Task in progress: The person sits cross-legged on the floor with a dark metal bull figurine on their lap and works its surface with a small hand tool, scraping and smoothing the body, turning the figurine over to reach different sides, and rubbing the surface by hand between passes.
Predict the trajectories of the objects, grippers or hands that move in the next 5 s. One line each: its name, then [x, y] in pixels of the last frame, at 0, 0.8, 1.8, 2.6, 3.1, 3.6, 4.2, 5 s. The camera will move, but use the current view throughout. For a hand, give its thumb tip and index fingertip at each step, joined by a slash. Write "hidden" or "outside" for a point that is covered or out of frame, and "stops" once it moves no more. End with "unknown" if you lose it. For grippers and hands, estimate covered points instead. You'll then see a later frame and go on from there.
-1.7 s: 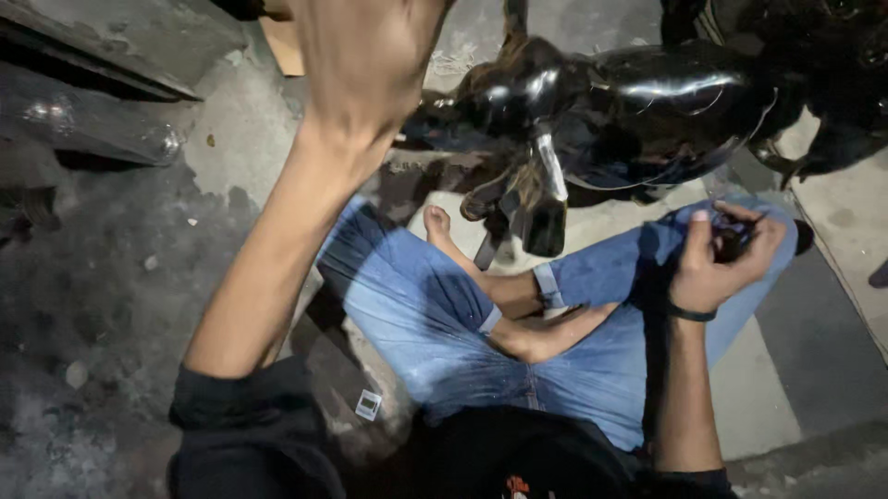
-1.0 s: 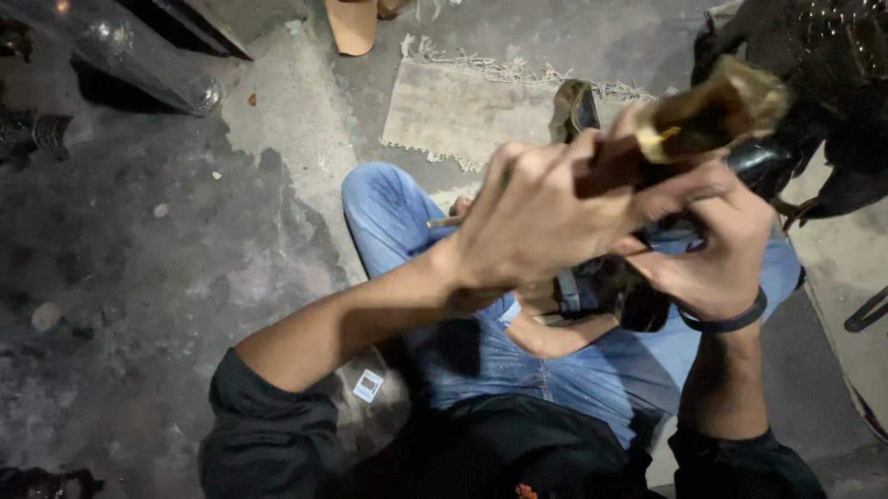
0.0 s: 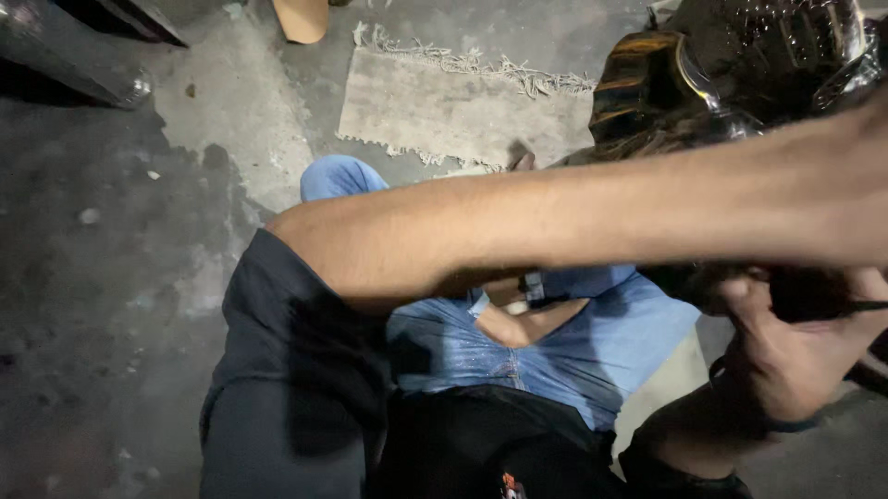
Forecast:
dark metal elephant figurine: [666, 125] [639, 152] [572, 125] [538, 116] [514, 134] [496, 122] [494, 124] [522, 105]
two-pronged metal divider tool: [846, 305] [760, 278] [684, 141] [605, 154] [553, 159] [501, 107] [491, 122] [479, 140]
small red-tipped tool: hidden hidden [376, 197] [395, 238] [370, 229] [356, 173] hidden hidden
right hand: [717, 269]/[764, 253] [718, 255]/[719, 264] [607, 148]/[646, 157] [557, 166]/[588, 169] [515, 161]/[552, 162] [487, 126]/[501, 106] [510, 117]/[512, 76] [500, 171]/[498, 128]

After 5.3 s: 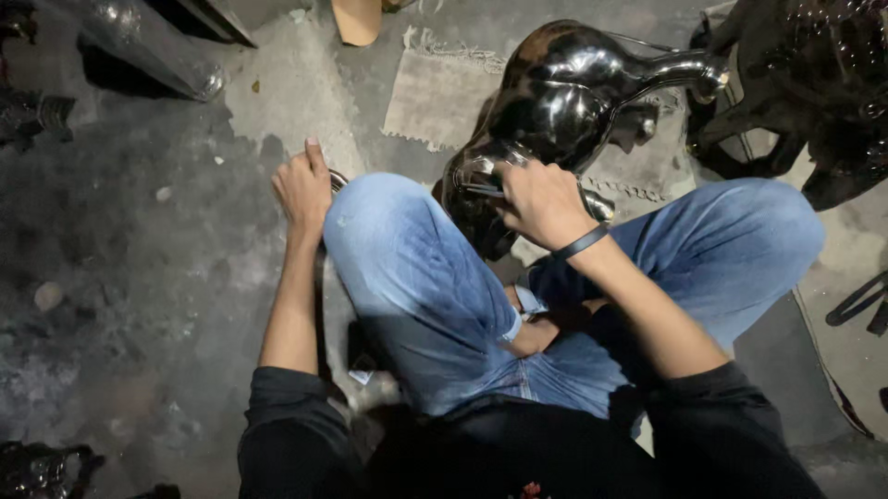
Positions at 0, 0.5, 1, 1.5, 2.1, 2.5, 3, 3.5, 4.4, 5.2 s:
dark metal elephant figurine: [534, 132] [537, 155] [526, 148] [528, 142] [531, 149] [533, 156] [531, 130] [537, 123] [548, 146] [552, 145]
two-pronged metal divider tool: [486, 183] [488, 247] [560, 228] [582, 207] [632, 203] [653, 236] [645, 194] [672, 65] [670, 4] [639, 17]
left hand: [313, 142]/[313, 166] [315, 200]/[320, 220] [315, 201]/[325, 220] [315, 205]/[325, 217] [312, 207]/[327, 217] [311, 208]/[319, 228] [306, 180]/[310, 193] [504, 45]/[487, 18] [497, 51]/[516, 64] [474, 81]/[495, 83]
right hand: [502, 210]/[505, 182] [490, 265]/[486, 228] [541, 239]/[554, 213] [573, 216]/[583, 187] [617, 204]/[634, 174] [638, 238]/[656, 210] [627, 200]/[641, 174] [643, 71]/[662, 39] [641, 25]/outside [627, 40]/[639, 4]

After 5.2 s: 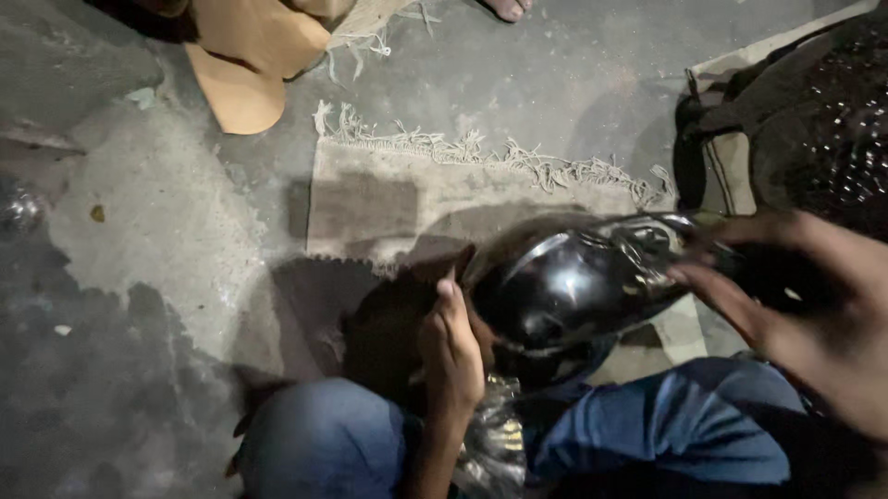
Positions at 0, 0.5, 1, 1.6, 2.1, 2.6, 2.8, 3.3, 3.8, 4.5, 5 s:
two-pronged metal divider tool: [708, 256] [694, 293] [659, 249] [620, 250] [594, 229] [609, 244] hidden hidden hidden hidden [611, 245]
left hand: [442, 285]/[465, 251] [448, 292]/[475, 274] [450, 287]/[474, 254] [451, 287]/[472, 259] [447, 287]/[471, 256] [452, 290]/[468, 273] [452, 288]/[476, 286] [444, 293]/[468, 265] [461, 295]/[470, 262] [451, 289]/[471, 285] [450, 297]/[463, 277]
right hand: [689, 288]/[706, 234] [671, 323]/[683, 272] [670, 281]/[650, 227] [645, 272]/[594, 213] [622, 263]/[582, 197] [610, 263]/[621, 208] [602, 256]/[671, 213] [520, 255]/[537, 233] [599, 306]/[581, 286] [605, 306]/[644, 298] [655, 272]/[603, 229]

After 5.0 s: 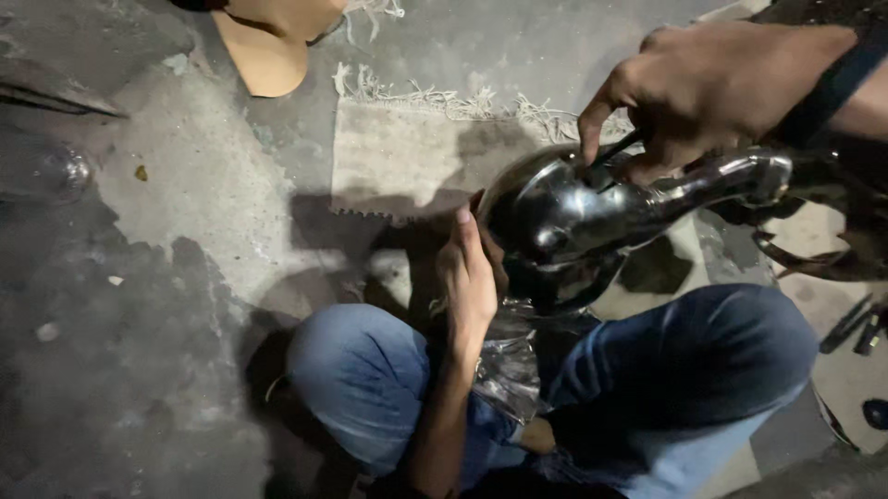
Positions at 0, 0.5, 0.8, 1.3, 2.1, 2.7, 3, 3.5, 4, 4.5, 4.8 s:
dark metal elephant figurine: [555, 249] [554, 246] [555, 243] [565, 245] [565, 273] [549, 288] [545, 289] [543, 276] [563, 272] [572, 244] [570, 264]
two-pronged metal divider tool: [610, 155] [584, 143] [574, 129] [748, 222] [613, 256] [559, 242] [540, 237] [567, 193] [563, 183] hidden hidden
left hand: [467, 216]/[477, 207] [467, 228]/[469, 199] [480, 233]/[460, 199] [473, 213]/[484, 205] [536, 266]/[491, 189] [553, 256]/[454, 173] [553, 257]/[455, 162] [468, 227]/[436, 158] [475, 225]/[473, 175] [483, 207]/[495, 184] [477, 219]/[498, 213]
right hand: [649, 174]/[603, 144] [608, 146]/[551, 115] [601, 140]/[541, 108] [696, 249]/[742, 192] [599, 274]/[636, 245] [565, 271]/[569, 220] [558, 268]/[554, 234] [594, 157]/[576, 135] [578, 199]/[594, 147] [549, 180]/[545, 138] [478, 185]/[485, 167]

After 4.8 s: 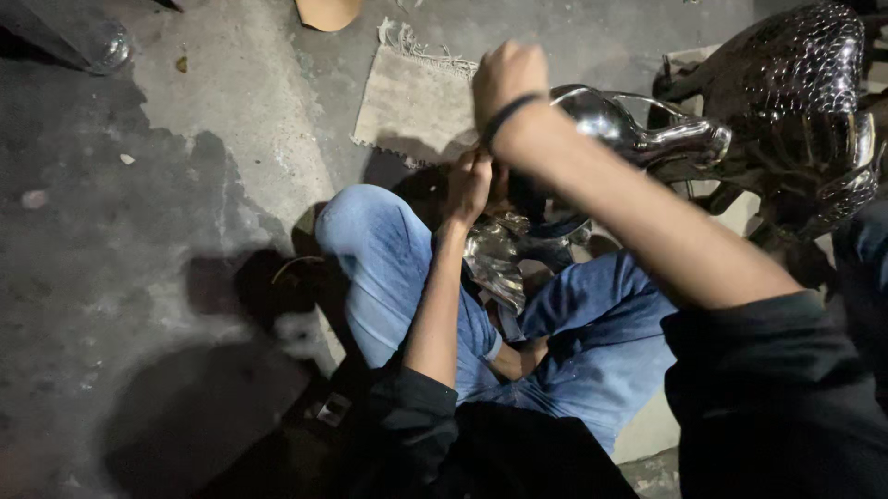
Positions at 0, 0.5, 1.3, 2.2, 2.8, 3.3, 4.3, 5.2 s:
dark metal elephant figurine: [552, 194] [563, 173] [543, 184] [546, 181] [556, 173] [546, 192] [563, 186] [568, 181]
small red-tipped tool: hidden hidden hidden hidden hidden hidden [533, 92] [572, 76]
left hand: [488, 142]/[500, 149] [489, 137]/[497, 146] [484, 151]/[483, 141] [482, 147]/[484, 145] [480, 165]/[476, 153] [472, 174]/[472, 154] [614, 132]/[607, 91] [641, 122]/[632, 87]
right hand: [496, 109]/[503, 97] [521, 179]/[531, 160] [560, 172]/[577, 155] [528, 101]/[523, 82] [506, 139]/[516, 129] [500, 110]/[509, 107] [674, 226]/[644, 235] [660, 220]/[636, 234]

